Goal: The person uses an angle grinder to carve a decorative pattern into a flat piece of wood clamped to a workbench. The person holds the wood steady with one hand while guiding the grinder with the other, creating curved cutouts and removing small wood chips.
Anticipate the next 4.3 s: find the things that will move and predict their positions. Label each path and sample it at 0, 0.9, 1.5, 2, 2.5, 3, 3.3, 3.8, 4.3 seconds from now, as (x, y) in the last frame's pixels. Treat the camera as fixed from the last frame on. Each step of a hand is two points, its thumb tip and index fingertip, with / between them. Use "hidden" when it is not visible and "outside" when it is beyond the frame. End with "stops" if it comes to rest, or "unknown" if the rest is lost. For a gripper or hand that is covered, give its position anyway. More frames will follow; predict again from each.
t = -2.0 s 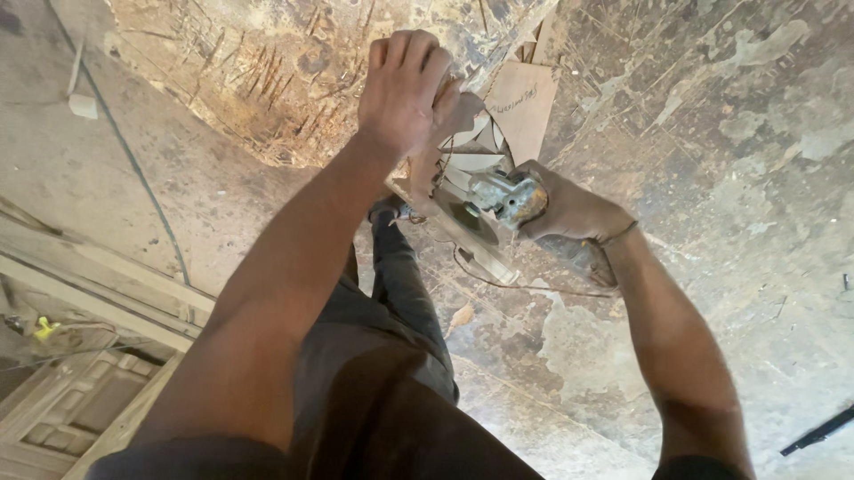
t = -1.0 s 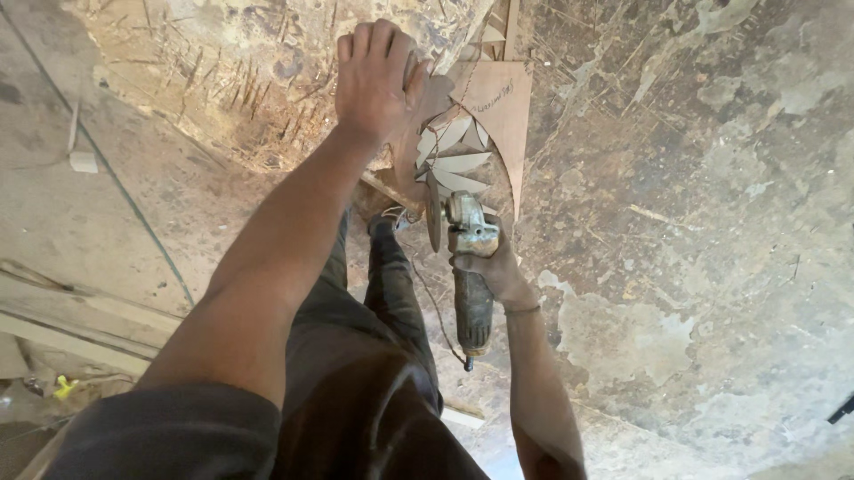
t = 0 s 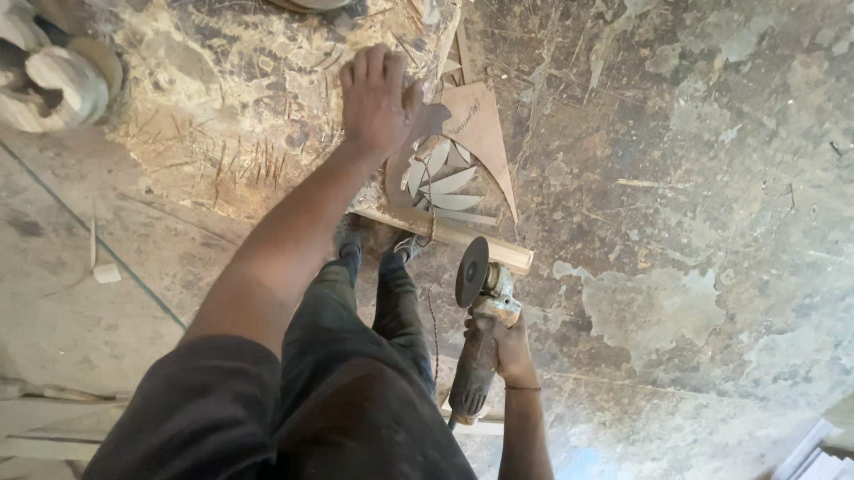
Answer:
angle grinder: (483, 327) (519, 225) (510, 197) (509, 194) (496, 227) (471, 268) (476, 253) (445, 276) (431, 283)
dark leaf-shaped wood cutout: (414, 133) (459, 132) (452, 128) (449, 127) (451, 128) (450, 139) (448, 140) stops
left hand: (418, 83)/(397, 66) (458, 97)/(452, 82) (461, 91)/(453, 82) (462, 88)/(451, 80) (459, 91)/(451, 82) (459, 95)/(453, 86) (459, 94)/(453, 87) (455, 98)/(446, 85) (454, 97)/(444, 91)
right hand: (481, 323)/(482, 303) (509, 234)/(494, 192) (499, 211)/(476, 171) (500, 207)/(474, 165) (482, 237)/(473, 194) (462, 267)/(468, 231) (462, 256)/(467, 216) (436, 273)/(450, 236) (427, 286)/(436, 259)

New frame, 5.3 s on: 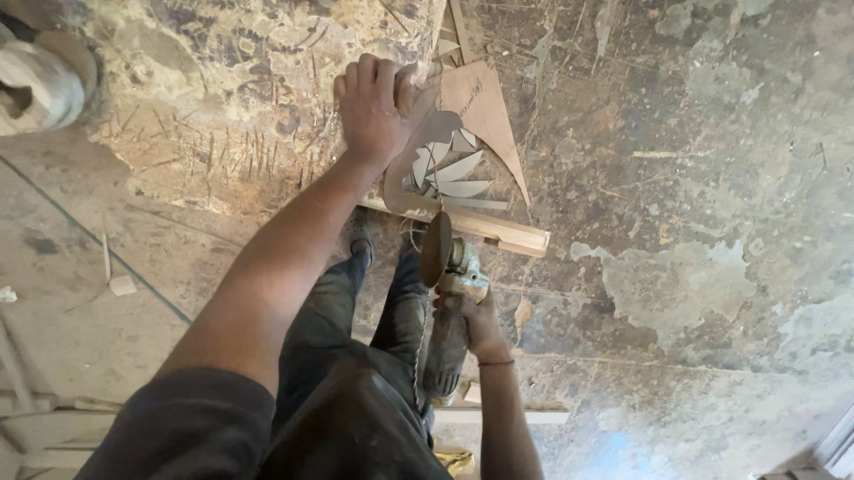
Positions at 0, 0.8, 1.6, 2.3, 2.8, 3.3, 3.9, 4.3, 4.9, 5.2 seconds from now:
angle grinder: (452, 307) (490, 243) (494, 233) (503, 215) (502, 231) (506, 250) (498, 237) (489, 264) (493, 243) (495, 238)
dark leaf-shaped wood cutout: (418, 131) (433, 131) (442, 124) (442, 120) (447, 122) (442, 125) (438, 127) stops
left hand: (423, 80)/(402, 71) (440, 80)/(427, 79) (443, 79)/(433, 75) (443, 79)/(433, 71) (443, 82)/(431, 75) (440, 82)/(429, 78) (455, 94)/(427, 78) (440, 82)/(421, 80) (431, 75)/(413, 77) (431, 76)/(414, 79)
right hand: (449, 302)/(450, 279) (477, 245)/(477, 200) (479, 236)/(475, 194) (488, 219)/(485, 173) (487, 232)/(485, 188) (495, 250)/(497, 210) (485, 240)/(486, 194) (480, 261)/(487, 225) (485, 236)/(496, 198) (487, 234)/(494, 202)

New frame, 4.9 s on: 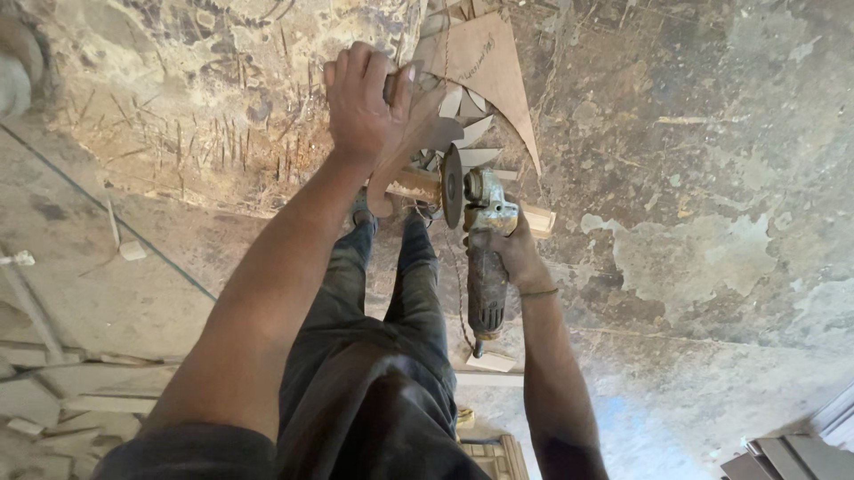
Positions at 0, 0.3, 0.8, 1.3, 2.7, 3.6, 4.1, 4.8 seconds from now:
angle grinder: (484, 245) (487, 240) (463, 251) (438, 281) (518, 214) (482, 238) (399, 277) (416, 276)
dark leaf-shaped wood cutout: (416, 129) (414, 123) (415, 131) (419, 138) (426, 106) (405, 107) (397, 120) (372, 144)
left hand: (412, 66)/(392, 68) (412, 68)/(392, 71) (410, 72)/(391, 76) (414, 80)/(398, 73) (436, 55)/(418, 54) (427, 59)/(407, 52) (412, 66)/(392, 66) (361, 87)/(345, 79)
right hand: (476, 239)/(490, 196) (478, 236)/(488, 199) (455, 243)/(474, 208) (440, 271)/(449, 248) (504, 216)/(503, 168) (469, 234)/(477, 188) (400, 264)/(406, 244) (417, 261)/(425, 240)

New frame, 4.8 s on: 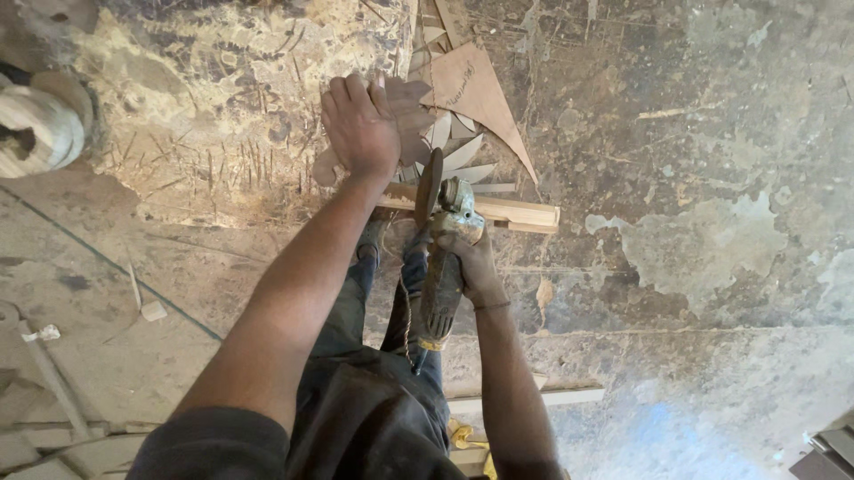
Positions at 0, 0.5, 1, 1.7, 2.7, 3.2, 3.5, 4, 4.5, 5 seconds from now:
angle grinder: (444, 256) (441, 280) (610, 282) (638, 220) (566, 217) (589, 194) (544, 249) (544, 267) (534, 304) (528, 326)
dark leaf-shaped wood cutout: (392, 127) (392, 116) (324, 104) (121, 44) outside stops
left hand: (378, 79)/(363, 74) (373, 77)/(361, 76) (316, 150)/(329, 143) (118, 110)/(145, 124) outside unknown
right hand: (444, 240)/(447, 222) (441, 265)/(442, 248) (631, 262)/(619, 248) (673, 193)/(645, 180) (526, 167)/(507, 155) (517, 183)/(501, 172) (525, 223)/(508, 210) (538, 251)/(521, 235) (562, 302)/(551, 278) (565, 325)/(559, 297)

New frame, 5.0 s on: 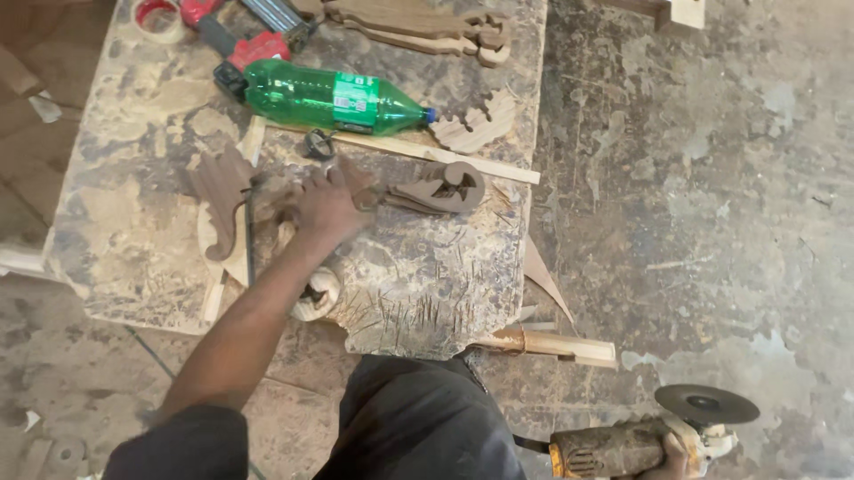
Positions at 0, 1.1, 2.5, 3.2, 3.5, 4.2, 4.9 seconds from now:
angle grinder: (647, 440) (725, 383) (614, 310) (603, 347) (604, 352) (573, 385) (567, 385)
dark leaf-shaped wood cutout: (344, 187) (502, 281) (521, 276) (517, 277) stops
left hand: (375, 220)/(330, 165) (514, 267)/(503, 265) (528, 255)/(523, 262) (527, 256)/(518, 263) (528, 258)/(519, 263) stops
right hand: (680, 436)/(665, 417) (742, 380)/(717, 358) (608, 317)/(586, 285) (595, 348)/(584, 320) (597, 351)/(586, 322) (571, 375)/(568, 356) (567, 372)/(562, 357)

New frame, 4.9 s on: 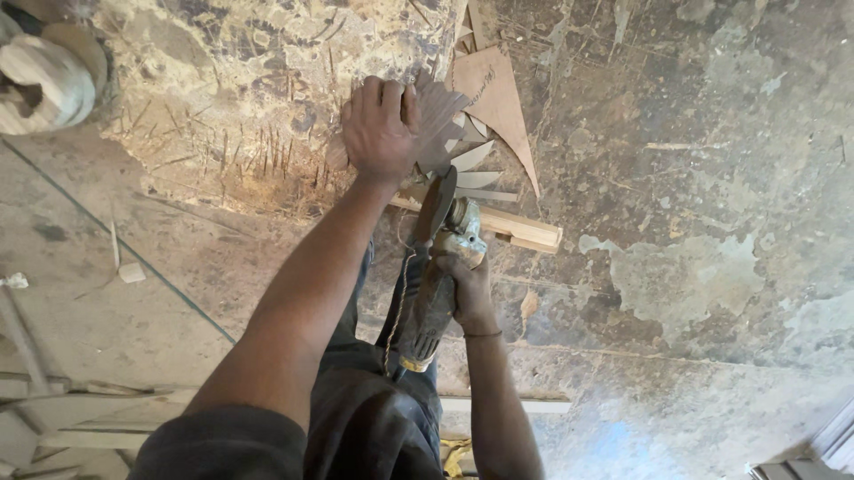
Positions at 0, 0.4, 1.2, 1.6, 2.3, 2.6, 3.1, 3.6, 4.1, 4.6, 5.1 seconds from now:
angle grinder: (439, 276) (457, 276) (462, 266) (443, 290) (500, 278) (510, 259) (519, 259) (536, 211) (516, 218) (521, 246) (534, 212)
dark leaf-shaped wood cutout: (419, 125) (421, 123) (421, 123) (423, 128) (426, 141) (440, 132) (442, 107) (439, 107) (441, 102) (442, 114) (441, 114)
left hand: (410, 89)/(398, 95) (411, 88)/(399, 95) (412, 82)/(402, 91) (408, 88)/(399, 90) (427, 103)/(418, 93) (430, 99)/(421, 91) (422, 70)/(412, 68) (422, 69)/(411, 66) (422, 68)/(412, 62) (424, 69)/(411, 67) (421, 74)/(411, 69)
right hand: (442, 260)/(446, 239) (456, 267)/(458, 245) (457, 258)/(471, 225) (447, 277)/(447, 260) (495, 275)/(502, 244) (505, 254)/(515, 214) (512, 251)/(519, 214) (520, 207)/(521, 165) (507, 212)/(511, 178) (513, 238)/(517, 201) (518, 213)/(511, 170)

